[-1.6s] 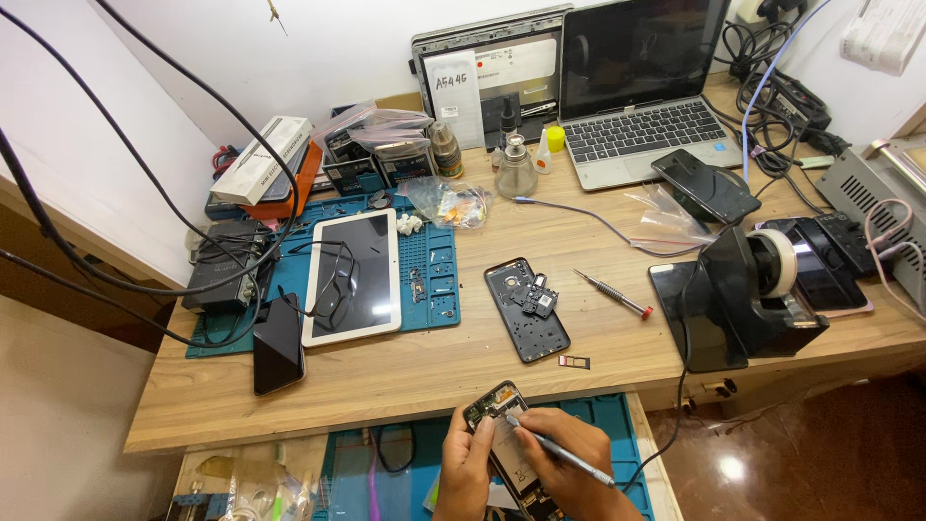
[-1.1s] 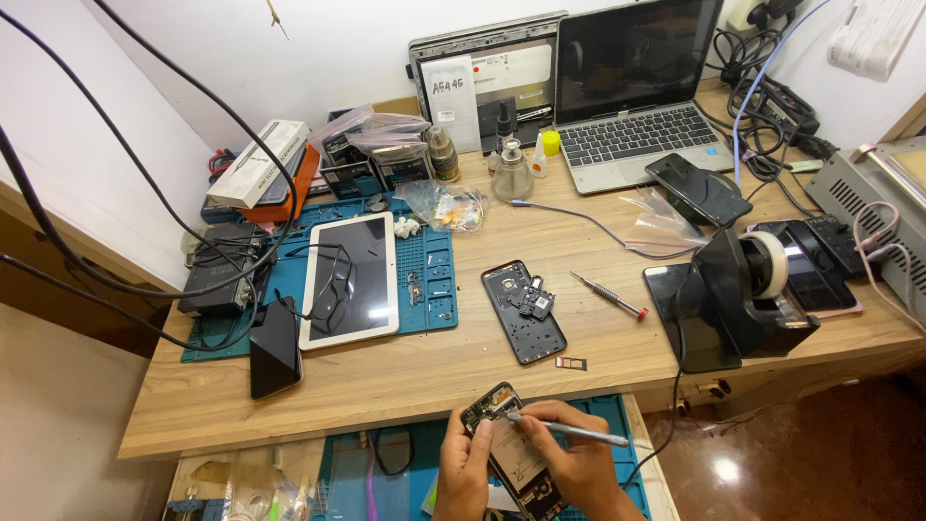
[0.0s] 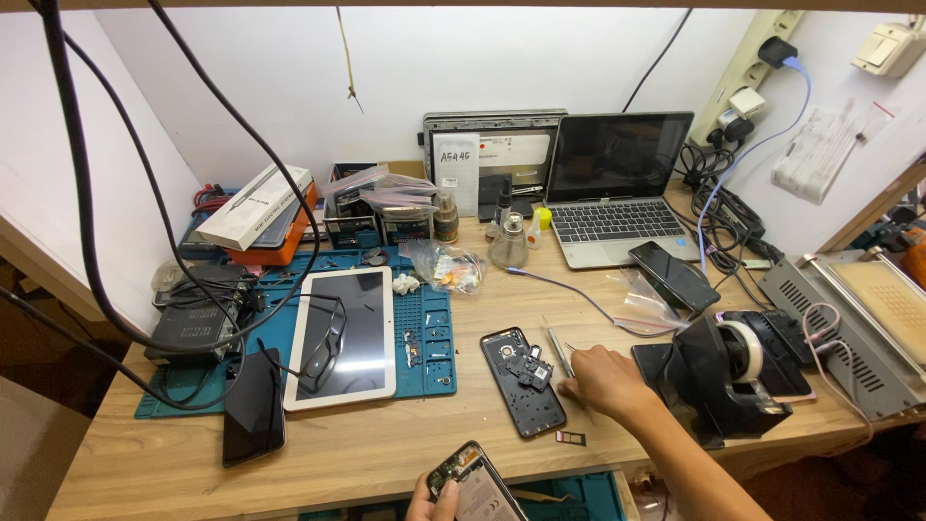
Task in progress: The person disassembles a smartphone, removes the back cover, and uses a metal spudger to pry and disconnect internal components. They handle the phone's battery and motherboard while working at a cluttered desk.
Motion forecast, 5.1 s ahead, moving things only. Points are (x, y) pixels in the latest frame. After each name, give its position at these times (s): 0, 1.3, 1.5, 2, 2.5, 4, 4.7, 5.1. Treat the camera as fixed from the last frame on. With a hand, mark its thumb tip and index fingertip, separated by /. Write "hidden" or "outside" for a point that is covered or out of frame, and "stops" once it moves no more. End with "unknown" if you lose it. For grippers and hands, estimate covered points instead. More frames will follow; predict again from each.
opened smartphone with exposed battery: (483, 499) (468, 490) (478, 507) outside outside outside outside (502, 520)
small needle-tip bottle: (492, 232) (467, 237) (476, 296) (520, 443) (515, 469) (505, 473) (520, 438) (551, 323)
left hand: (451, 480)/(455, 468) (432, 478)/(433, 466) (438, 476)/(445, 471) (463, 481)/(473, 472) (474, 487)/(482, 473) stops
right hand: (561, 389)/(587, 381) (471, 245)/(471, 234) (482, 318)/(482, 297) (523, 455)/(528, 438) (525, 478)/(513, 459) (522, 478)/(503, 467) (534, 448)/(516, 414) (545, 333)/(551, 314)

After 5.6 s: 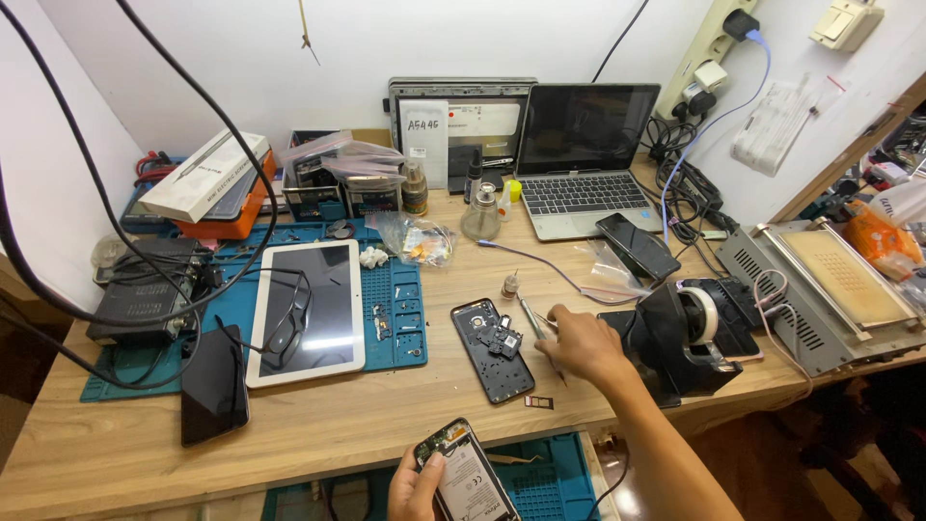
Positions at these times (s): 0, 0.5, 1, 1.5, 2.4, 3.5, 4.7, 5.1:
opened smartphone with exposed battery: (469, 480) (475, 492) (480, 499) (479, 502) (477, 499) (468, 495) (481, 502) (471, 496)
metal spudger: (540, 333) (589, 372) (548, 471) (538, 474) (535, 480) (496, 466) (550, 459) (531, 508)
left hand: (437, 451)/(447, 443) (440, 456)/(447, 445) (450, 460)/(456, 445) stops
right hand: (539, 337)/(551, 319) (582, 370)/(592, 370) (497, 466)/(491, 450) (488, 465)/(486, 460) (489, 474)/(485, 465) (483, 501)/(480, 489) (497, 469)/(494, 460) (493, 495)/(486, 482)

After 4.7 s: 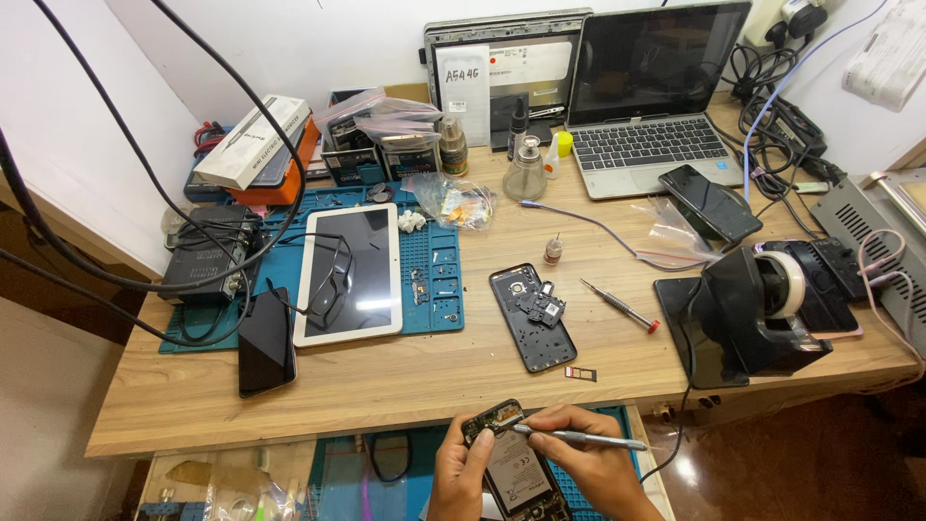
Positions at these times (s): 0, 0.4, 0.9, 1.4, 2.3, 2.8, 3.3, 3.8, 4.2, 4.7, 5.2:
metal spudger: (582, 437) (549, 490) (578, 444) (576, 434) (578, 448) (579, 460) (558, 491) (582, 434) (582, 431) (584, 444) (581, 446)
right hand: (532, 438)/(529, 429) (521, 466)/(514, 452) (529, 439)/(524, 431) (534, 432)/(531, 430) (528, 440)/(524, 432) (524, 445)/(521, 437) (522, 461)/(515, 451) (532, 436)/(529, 428) (532, 433)/(531, 427) (531, 440)/(530, 433) (529, 443)/(527, 434)

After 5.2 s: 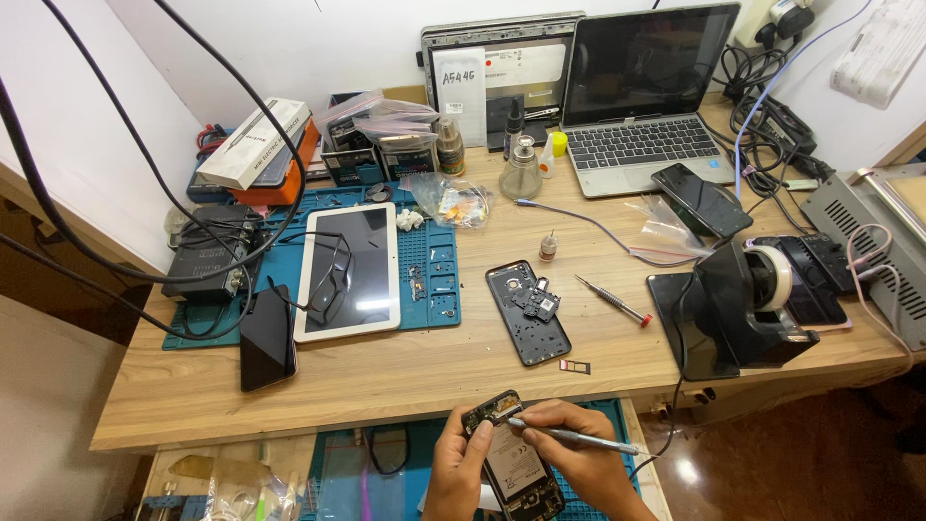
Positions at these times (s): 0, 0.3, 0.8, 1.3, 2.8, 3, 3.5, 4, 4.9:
opened smartphone with exposed battery: (512, 459) (512, 461) (517, 458) (512, 466) (507, 485) (507, 489) (507, 478) stops
metal spudger: (574, 436) (574, 438) (589, 434) (604, 428) (607, 434) (609, 446) (608, 433) (590, 431) (588, 426)
left hand: (486, 421)/(495, 415) (488, 421)/(494, 420) (497, 425)/(501, 406) (500, 426)/(503, 410) (528, 461)/(515, 455) (527, 466)/(514, 460) (519, 444)/(516, 426) (506, 434)/(495, 405) (508, 435)/(497, 407)
right hand: (524, 434)/(522, 425) (524, 434)/(521, 426) (536, 428)/(537, 418) (556, 413)/(553, 407) (561, 425)/(551, 430) (558, 440)/(551, 437) (560, 420)/(550, 407) (547, 421)/(544, 419) (545, 415)/(544, 424)

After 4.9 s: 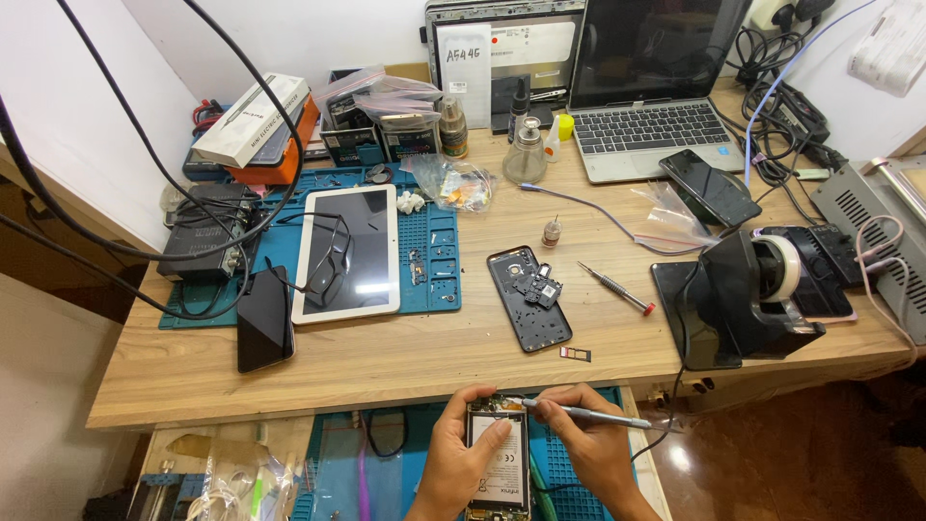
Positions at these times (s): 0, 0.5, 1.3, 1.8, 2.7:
opened smartphone with exposed battery: (498, 462) (497, 463) (495, 460) (494, 457) (479, 396)
left hand: (507, 421)/(496, 393) (506, 421)/(495, 393) (503, 418)/(492, 390) (502, 418)/(478, 385) (417, 389)/(437, 372)
right hand: (544, 402)/(543, 410) (544, 399)/(541, 404) (536, 411)/(536, 406) (543, 406)/(539, 403) (543, 397)/(552, 379)

